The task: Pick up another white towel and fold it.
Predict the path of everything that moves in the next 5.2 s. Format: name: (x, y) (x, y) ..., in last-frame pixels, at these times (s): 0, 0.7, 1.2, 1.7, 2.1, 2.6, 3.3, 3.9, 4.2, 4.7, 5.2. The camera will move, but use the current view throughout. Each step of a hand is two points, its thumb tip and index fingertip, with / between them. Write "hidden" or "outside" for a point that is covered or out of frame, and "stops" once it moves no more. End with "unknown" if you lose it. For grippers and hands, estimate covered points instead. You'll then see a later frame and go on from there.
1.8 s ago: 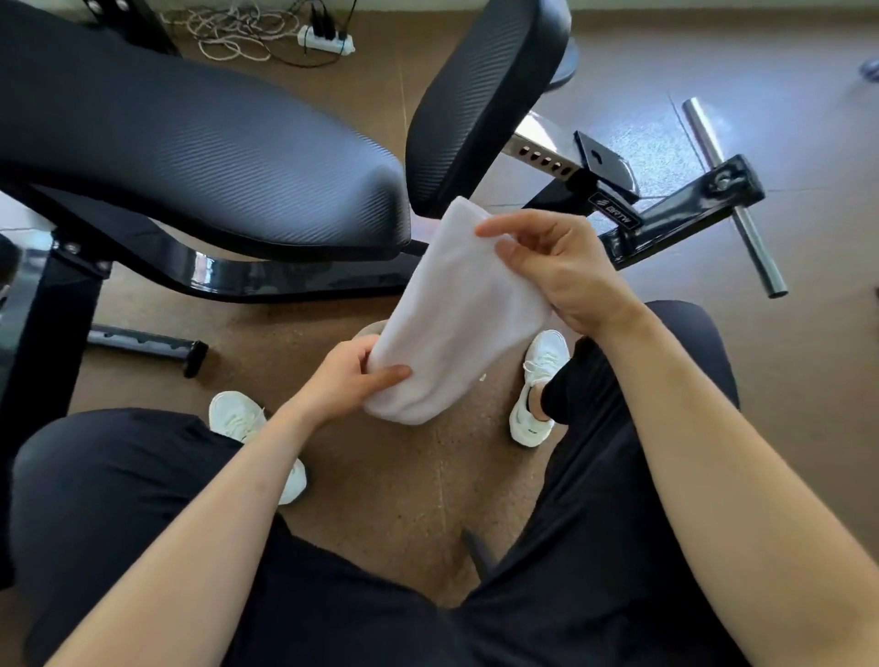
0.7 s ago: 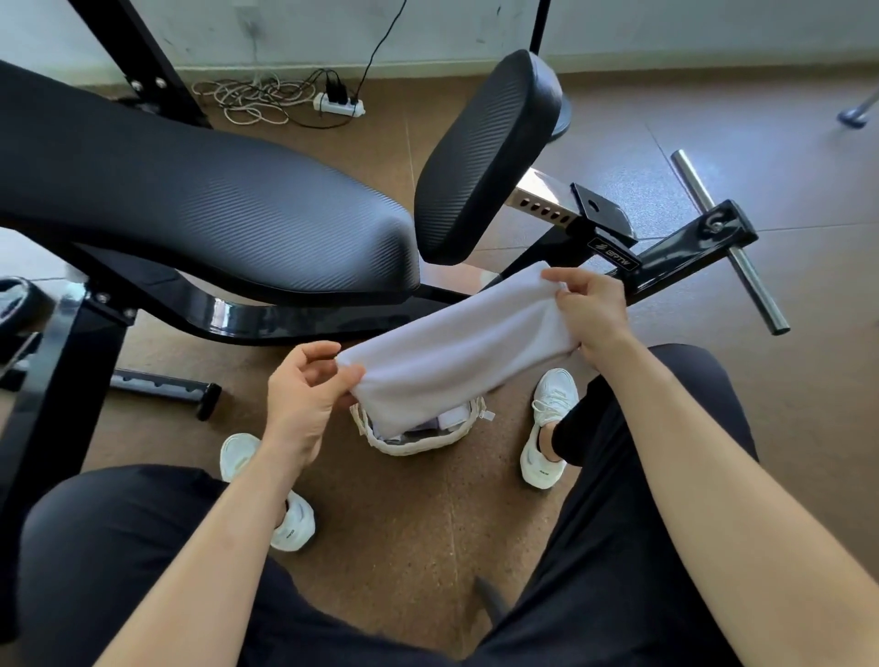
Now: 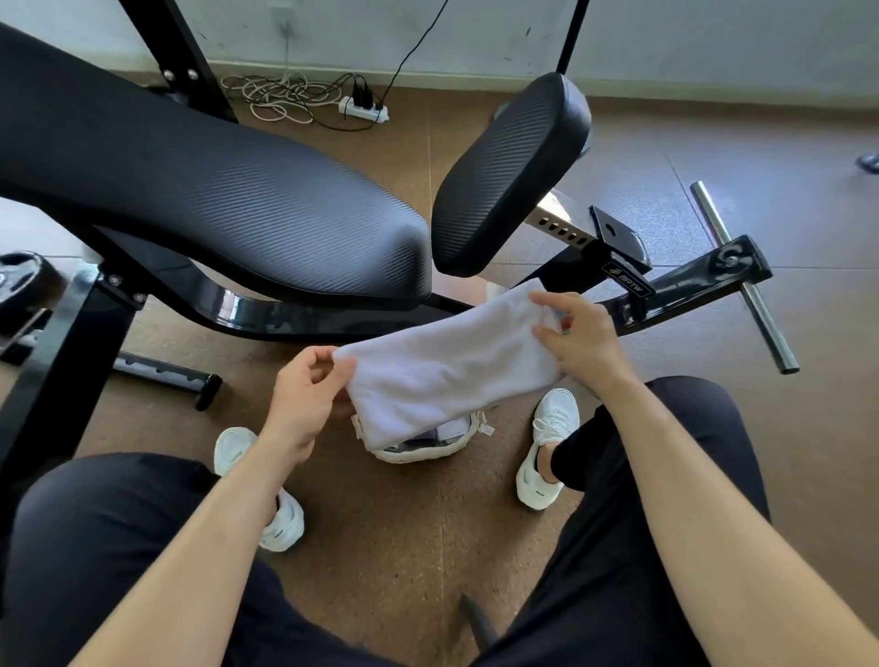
white towel: (450, 366) (413, 382) (421, 372) (436, 375) (441, 400) (395, 410) (412, 399) (427, 416) (427, 378) (427, 368) (418, 383)
left hand: (350, 359)/(347, 354) (384, 364)/(384, 359) (402, 371)/(420, 361) (399, 406)/(398, 369) (409, 394)/(392, 381) (378, 355)/(356, 328) (411, 393)/(393, 347) (429, 415)/(432, 361) (414, 401)/(401, 341) (385, 362)/(388, 334) (370, 343)/(400, 366)
right hand: (539, 324)/(533, 293) (439, 373)/(427, 341) (405, 379)/(427, 353) (453, 356)/(446, 335) (472, 348)/(467, 338) (440, 393)/(407, 343) (447, 383)/(427, 346) (438, 361)/(443, 374) (465, 341)/(462, 350) (473, 340)/(462, 354) (458, 342)/(449, 344)

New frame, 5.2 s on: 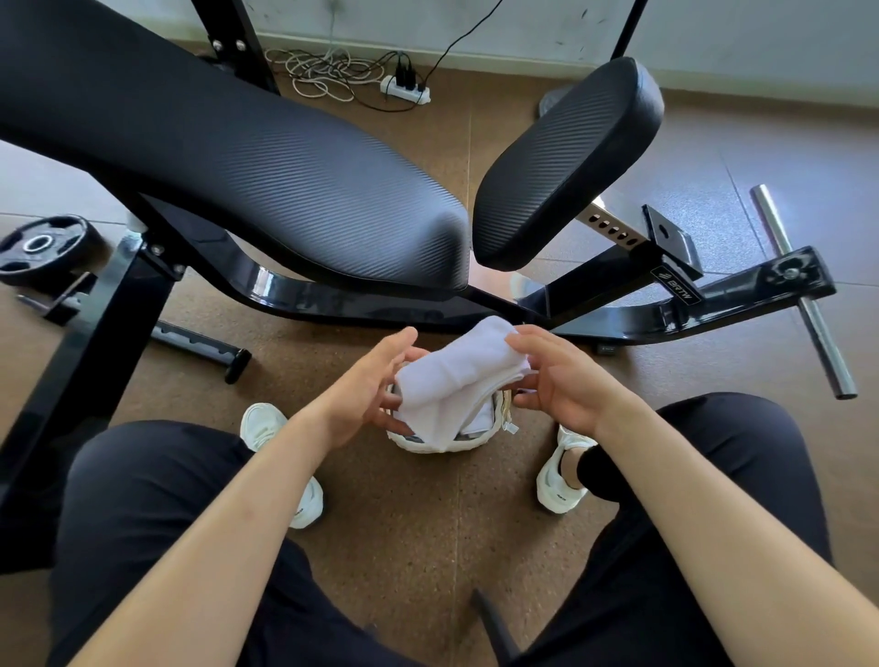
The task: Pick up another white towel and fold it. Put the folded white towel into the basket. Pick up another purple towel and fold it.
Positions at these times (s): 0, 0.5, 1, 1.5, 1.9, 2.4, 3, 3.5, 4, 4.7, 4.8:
white towel: (459, 380) (454, 396) (469, 369) (458, 354) (447, 328) (442, 370) (427, 378) (431, 379) (435, 391) stops
purple towel: (498, 346) (498, 346) (498, 346) (498, 346) (498, 346) (498, 346) (498, 346) (498, 346) (502, 347) (546, 338) (551, 352)
left hand: (416, 336)/(440, 360) (467, 417)/(462, 382) (464, 410)/(473, 344) (465, 386)/(451, 330) (454, 357)/(449, 300) (453, 404)/(439, 370) (433, 412)/(419, 383) (436, 425)/(435, 384) (443, 417)/(442, 381) (493, 368)/(485, 325) (509, 378)/(490, 330)
right hand: (504, 341)/(493, 342) (494, 355)/(480, 342) (509, 329)/(497, 318) (465, 360)/(483, 306) (458, 334)/(460, 289) (447, 399)/(450, 363) (425, 405)/(431, 375) (499, 357)/(500, 341) (529, 346)/(533, 347) (549, 302)/(555, 304) (552, 306)/(558, 309)

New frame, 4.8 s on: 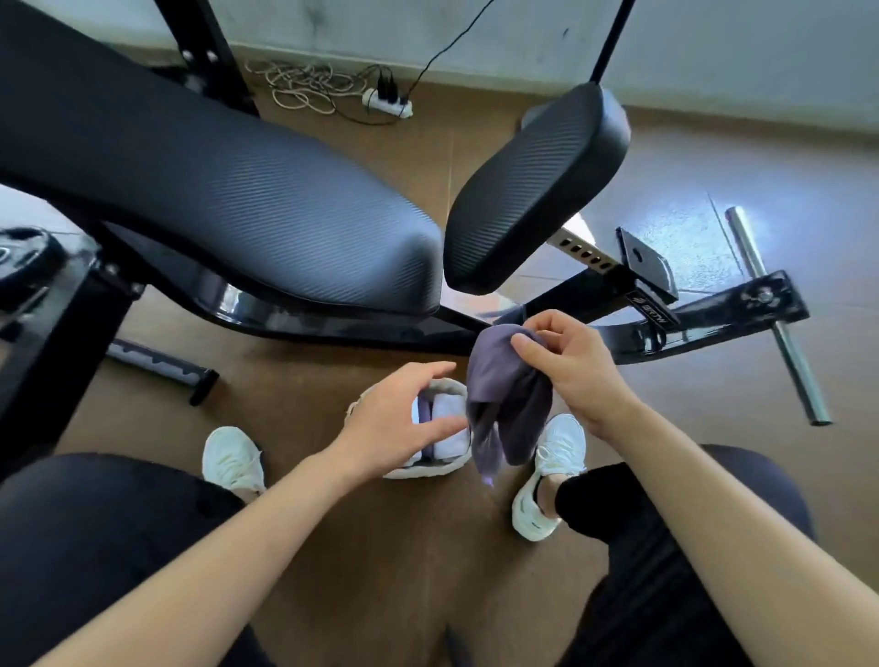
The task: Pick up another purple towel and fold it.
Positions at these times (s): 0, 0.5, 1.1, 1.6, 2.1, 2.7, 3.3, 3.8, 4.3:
purple towel: (505, 396) (425, 545) (371, 548) (451, 552) (415, 523) (401, 528) (427, 552) (498, 504) (447, 480)
left hand: (467, 418)/(452, 364) (402, 485)/(402, 502) (338, 451)/(377, 452) (426, 529)/(417, 469) (397, 473)/(406, 475) (368, 464)/(379, 463) (398, 487)/(408, 474) (379, 489)/(391, 486) (368, 451)/(378, 454)
right hand: (513, 341)/(519, 344) (476, 422)/(475, 404) (399, 495)/(397, 494) (448, 444)/(434, 445) (431, 482)/(438, 436) (423, 478)/(415, 472) (463, 452)/(457, 460) (623, 378)/(601, 386) (557, 406)/(553, 412)

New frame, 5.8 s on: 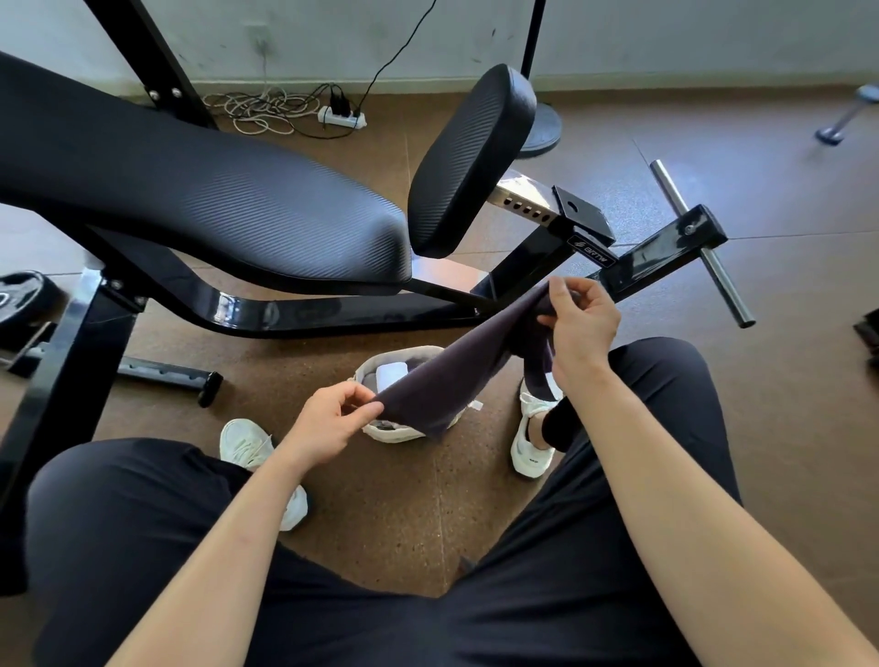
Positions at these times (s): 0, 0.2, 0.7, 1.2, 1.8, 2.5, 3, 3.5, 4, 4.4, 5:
purple towel: (467, 369) (442, 380) (383, 428) (427, 426) (412, 418) (415, 427) (453, 368) (439, 383) (421, 368) (425, 377) (419, 356)
left hand: (378, 405)/(380, 405) (360, 370)/(367, 377) (388, 384)/(388, 376) (398, 388)/(399, 375) (387, 388)/(387, 364) (413, 419)/(402, 402) (385, 422)/(391, 422) (333, 391)/(332, 389) (308, 377)/(302, 375) (321, 392)/(335, 383) (314, 373)/(319, 361)
right hand: (558, 281)/(556, 282) (511, 311)/(515, 302) (426, 371)/(424, 362) (408, 377)/(401, 369) (421, 368)/(412, 365) (452, 350)/(441, 347) (510, 297)/(504, 289) (523, 316)/(515, 312) (509, 314)/(502, 311) (514, 306)/(509, 302) (513, 310)/(510, 306)

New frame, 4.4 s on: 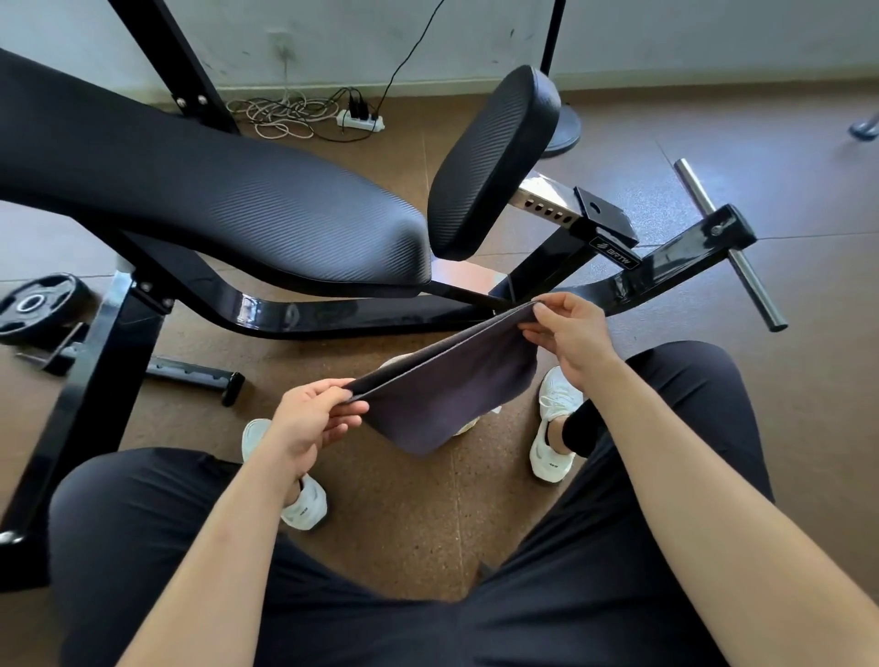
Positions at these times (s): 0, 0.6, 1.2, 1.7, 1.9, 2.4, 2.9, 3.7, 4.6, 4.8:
purple towel: (448, 381) (442, 360) (437, 403) (417, 393) (421, 422) (432, 414) (438, 422) (434, 401) (412, 434) (414, 436)
left hand: (345, 394)/(358, 386) (338, 376)/(343, 364) (353, 365)/(356, 368) (411, 387)/(410, 376) (415, 394)/(414, 380) (382, 390)/(397, 377) (403, 409)/(397, 390) (393, 405)/(397, 373) (398, 379)/(407, 373) (406, 383)/(415, 377)
right hand: (537, 310)/(533, 305) (537, 314)/(535, 310) (494, 329)/(498, 332) (432, 375)/(428, 364) (430, 388)/(425, 371) (434, 389)/(431, 378) (447, 386)/(443, 376) (465, 369)/(461, 362) (419, 403)/(407, 391) (430, 408)/(412, 399)

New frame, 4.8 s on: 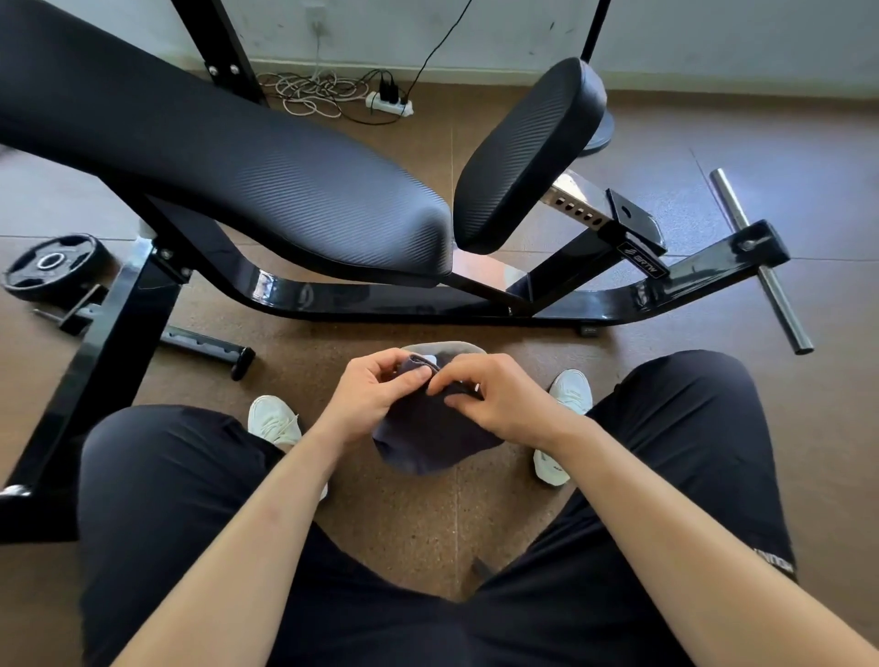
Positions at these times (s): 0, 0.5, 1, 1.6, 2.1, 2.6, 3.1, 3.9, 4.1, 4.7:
purple towel: (429, 426) (484, 372) (517, 354) (496, 361) (486, 356) (458, 367) (450, 378) (457, 374) (453, 381) (440, 424)
left hand: (425, 373)/(434, 367) (446, 425)/(441, 426) (417, 379)/(419, 383) (387, 361)/(382, 351) (378, 360)/(380, 344) (351, 344)/(352, 333) (412, 351)/(412, 336) (414, 351)/(419, 334) (429, 378)/(415, 326) (425, 367)/(414, 368)
right hand: (448, 400)/(430, 389) (521, 326)/(504, 305) (630, 303)/(616, 275) (608, 319)/(593, 294) (595, 317)/(578, 290) (556, 329)/(546, 299) (475, 364)/(460, 336) (469, 365)/(465, 335) (476, 368)/(462, 330) (481, 397)/(433, 369)

